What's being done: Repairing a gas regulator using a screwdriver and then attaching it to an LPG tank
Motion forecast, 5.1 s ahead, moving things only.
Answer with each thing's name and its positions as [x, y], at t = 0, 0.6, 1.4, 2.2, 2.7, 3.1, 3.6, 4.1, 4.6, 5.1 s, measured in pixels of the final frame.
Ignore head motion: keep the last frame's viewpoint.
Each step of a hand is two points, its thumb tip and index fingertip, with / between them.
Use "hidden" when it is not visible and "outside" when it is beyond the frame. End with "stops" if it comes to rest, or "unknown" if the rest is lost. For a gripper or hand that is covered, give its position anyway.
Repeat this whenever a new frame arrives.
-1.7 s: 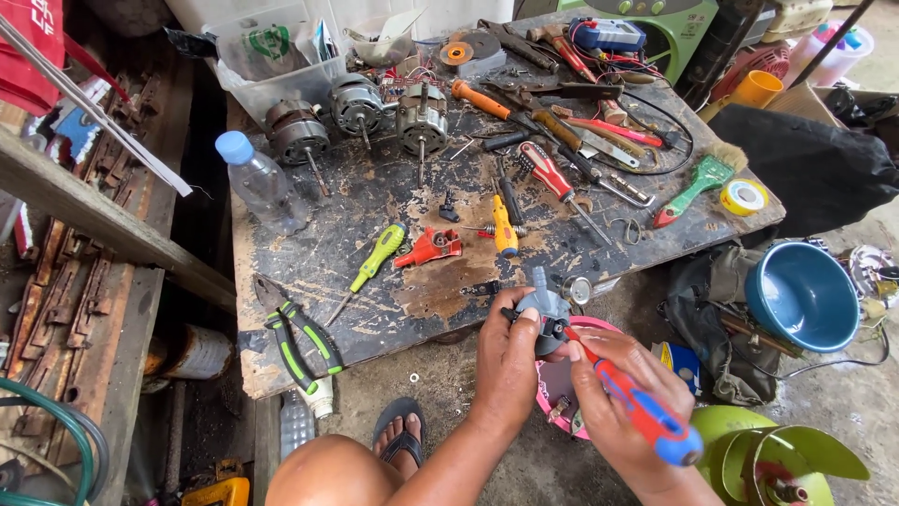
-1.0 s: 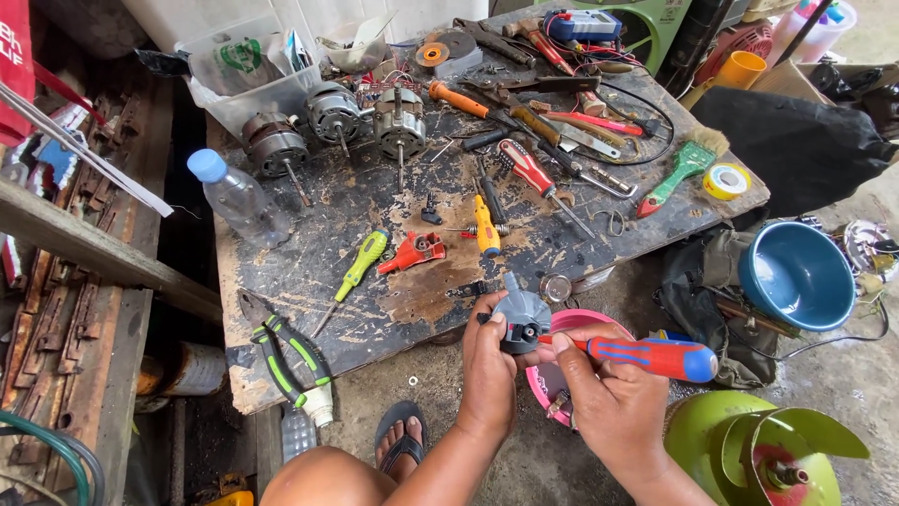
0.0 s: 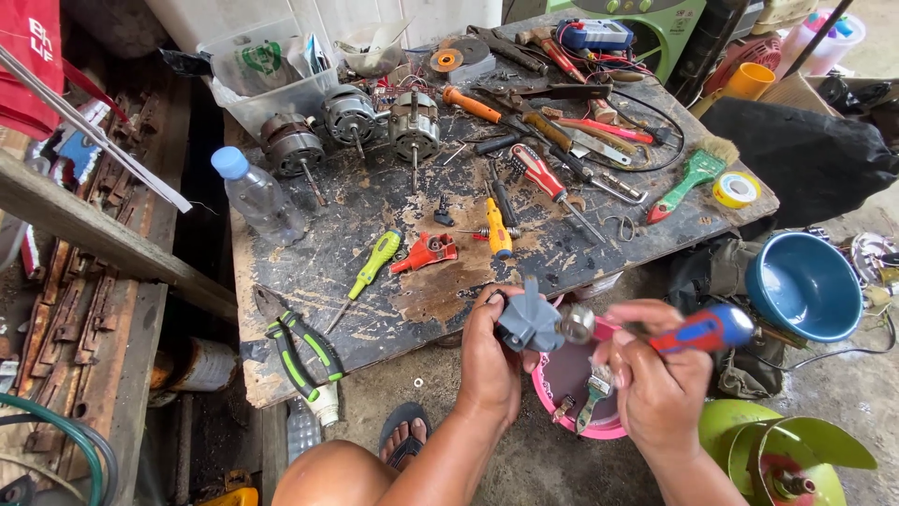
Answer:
red and blue screwdriver: [681, 336] [615, 317] [625, 348] [665, 370] [696, 295] outside [774, 411] [757, 409] [722, 419] [702, 427]
gray gas regulator with gauge: [534, 319] [556, 332] [619, 370] [646, 396] [662, 333] [672, 329] [650, 324] stops
left hand: [496, 304]/[524, 299] [500, 282]/[551, 262] [510, 274]/[606, 230] [556, 305]/[634, 277] [623, 309]/[663, 290] [639, 305]/[644, 308] [608, 298]/[619, 291] [606, 299]/[625, 310] [610, 302]/[628, 306] [610, 301]/[629, 314]
right hand: [620, 334]/[612, 319] [567, 345]/[569, 298] [599, 374]/[593, 347] [628, 402]/[627, 335] [661, 307]/[653, 294] [838, 273]/[810, 281] [699, 382]/[696, 362] [689, 363]/[696, 351] [664, 372]/[679, 363] [656, 382]/[668, 368]

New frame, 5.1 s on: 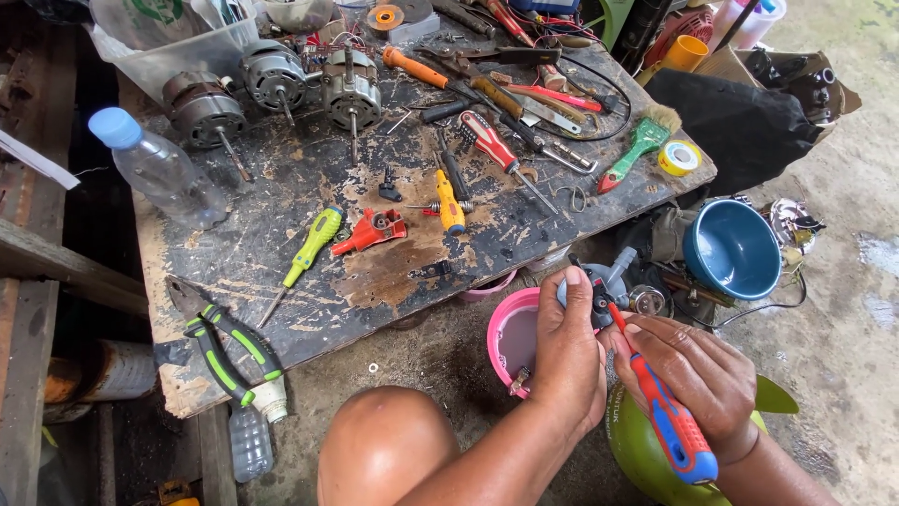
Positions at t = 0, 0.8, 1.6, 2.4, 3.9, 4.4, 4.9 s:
red and blue screwdriver: [659, 394] [704, 358] [694, 380] [699, 387] [675, 389] [739, 364] [686, 385]
gray gas regulator with gauge: [603, 292] [607, 295] [612, 298] [622, 287] [649, 245] [645, 241] [641, 240]
left hand: [567, 272]/[585, 284] [581, 278]/[589, 281] [583, 277]/[596, 284] [585, 275]/[596, 273] [613, 243]/[620, 216] [621, 248]/[620, 218] [613, 243]/[611, 217]
right hand: [614, 352]/[625, 337] [641, 317]/[636, 312] [633, 330]/[637, 322] [645, 328]/[646, 316] [640, 328]/[649, 316] [678, 290]/[686, 293] [643, 311]/[659, 305]

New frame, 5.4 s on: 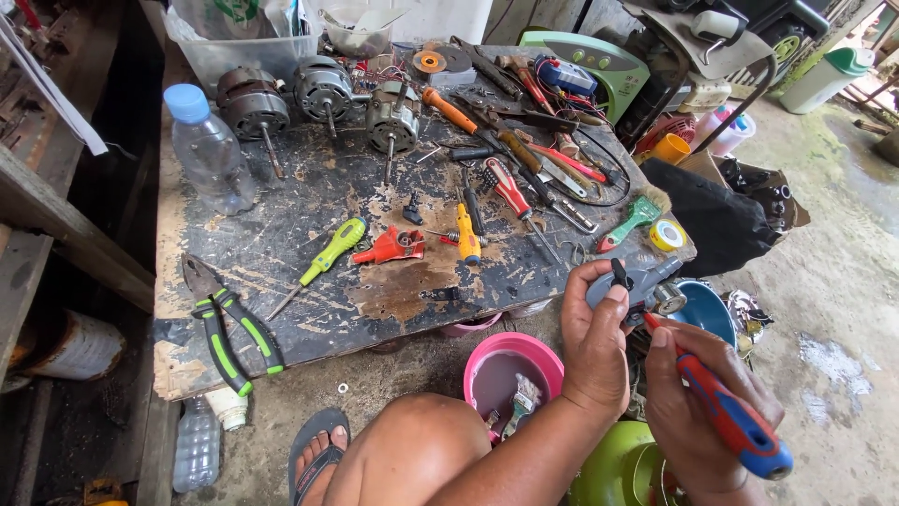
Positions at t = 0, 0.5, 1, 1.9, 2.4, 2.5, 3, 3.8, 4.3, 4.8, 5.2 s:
red and blue screwdriver: [712, 394] [740, 392] [677, 409] [732, 419] [713, 419] [710, 417] [738, 389] [755, 403] [751, 400] [663, 409] [845, 420]
gray gas regulator with gauge: [632, 294] [641, 296] [631, 300] [644, 313] [635, 309] [635, 310] [643, 322] [637, 319] [637, 333] [629, 339] [617, 342]
left hand: [616, 293]/[611, 270] [608, 295]/[612, 273] [600, 293]/[605, 274] [611, 305]/[625, 283] [604, 301]/[614, 285] [603, 300]/[611, 287] [615, 313]/[621, 293] [613, 315]/[622, 294] [599, 310]/[627, 300] [584, 285]/[632, 251] [568, 277]/[634, 312]
right hand: [663, 331]/[668, 329] [672, 337]/[676, 347] [641, 345]/[653, 344] [672, 354]/[670, 358] [653, 362]/[656, 356] [653, 362]/[651, 356] [663, 356]/[661, 359] [667, 369]/[669, 374] [695, 345]/[686, 319] [626, 374]/[650, 314] [746, 354]/[725, 350]

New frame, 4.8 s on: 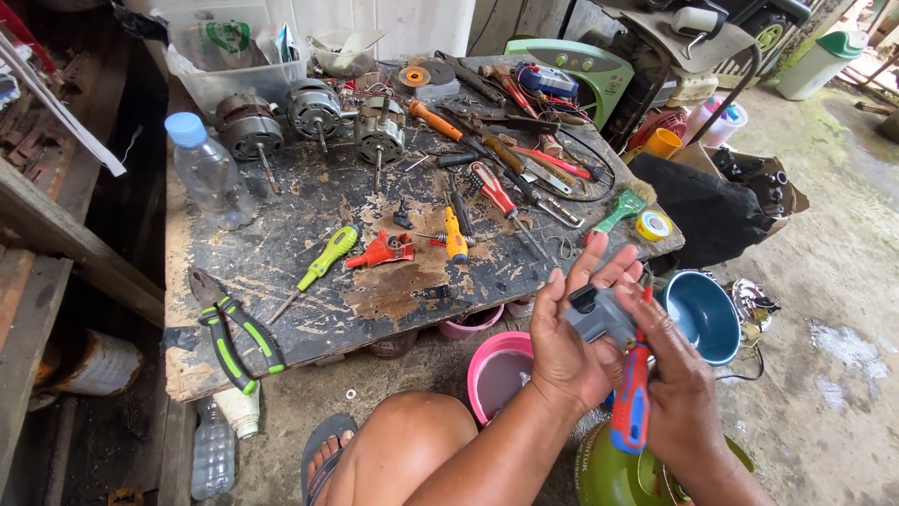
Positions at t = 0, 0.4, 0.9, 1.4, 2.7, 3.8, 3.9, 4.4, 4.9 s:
red and blue screwdriver: [635, 382] [801, 379] [635, 342] [722, 351] hidden [733, 274] [815, 298] [728, 409] [662, 410]
gray gas regulator with gauge: [603, 319] [591, 323] [600, 348] [638, 349] hidden [643, 331] [640, 328] [611, 296] [612, 297]
left hand: [557, 272]/[604, 238] [544, 265]/[604, 293] [541, 281]/[620, 263] [541, 277]/[630, 259] [528, 282]/[615, 265] [610, 299]/[634, 285] [605, 294]/[623, 293] [577, 278]/[584, 288] [583, 281]/[588, 291]
right hand: [600, 352]/[618, 293] [710, 325]/[691, 323] [587, 376]/[604, 329] [657, 352]/[658, 311] [688, 410]/[733, 322] [693, 309]/[694, 293] [750, 320]/[755, 313] [657, 361]/[662, 361] [618, 363]/[633, 346]

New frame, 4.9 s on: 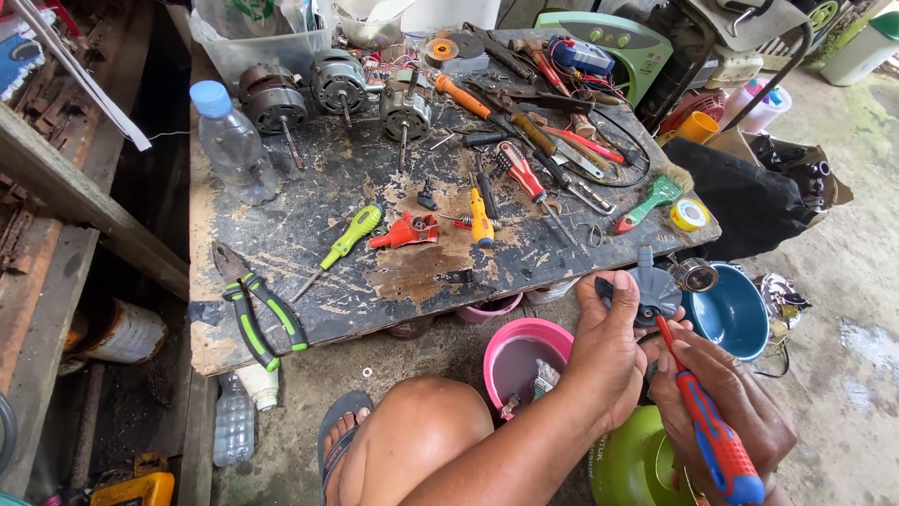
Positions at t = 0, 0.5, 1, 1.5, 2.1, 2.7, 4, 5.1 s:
red and blue screwdriver: [704, 413] [685, 407] [740, 388] [769, 366] [718, 411] [722, 369] [812, 419] [847, 496]
gray gas regulator with gauge: [650, 291] [648, 294] [647, 306] [654, 318] [647, 314] [635, 306] [663, 351] [779, 465]
left hand: [621, 273]/[624, 284] [625, 285]/[616, 283] [631, 300]/[619, 294] [636, 304]/[627, 302] [618, 291]/[622, 302] [624, 295]/[613, 299] [644, 320]/[646, 327] [794, 498]/[784, 448]
right hand: [656, 361]/[675, 345] [640, 353]/[659, 343] [678, 342]/[674, 332] [690, 334]/[686, 344] [665, 356]/[673, 349] [663, 332]/[663, 334] [730, 383]/[732, 395] [814, 492]/[791, 478]

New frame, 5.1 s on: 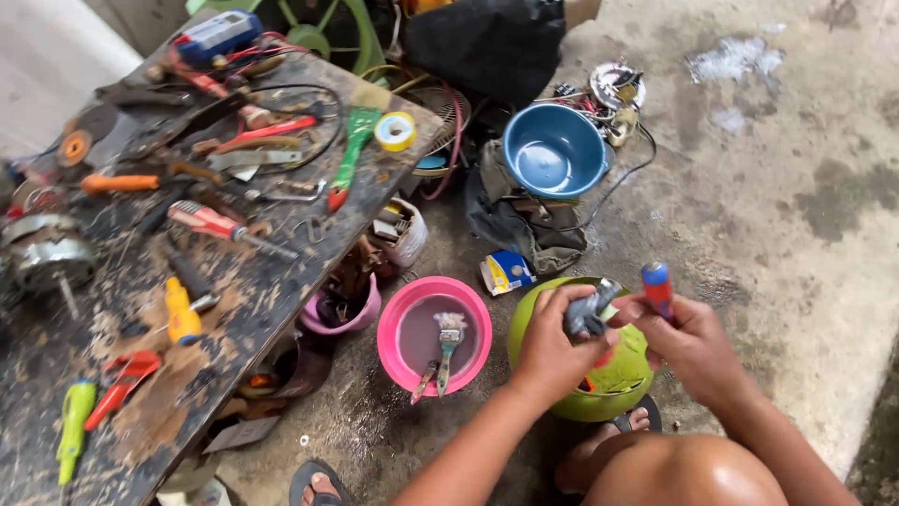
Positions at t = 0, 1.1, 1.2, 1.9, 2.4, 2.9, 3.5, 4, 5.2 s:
red and blue screwdriver: [659, 295] [634, 323] [632, 324] [627, 350] [631, 352] [642, 350] [647, 359] [649, 358] [656, 334]
left hand: [611, 336]/[591, 291] [586, 355]/[600, 312] [595, 359]/[601, 310] [605, 333]/[580, 316] [618, 296]/[587, 311] [622, 312]/[591, 290] [643, 342]/[655, 313] [661, 349]/[663, 294] [664, 317]/[653, 308]
right hand: [631, 313]/[615, 310] [609, 350]/[614, 322] [609, 349]/[614, 322] [607, 363]/[605, 345] [604, 368]/[607, 358] [610, 365]/[617, 361] [621, 379]/[635, 382] [615, 371]/[620, 365] [614, 342]/[623, 348]

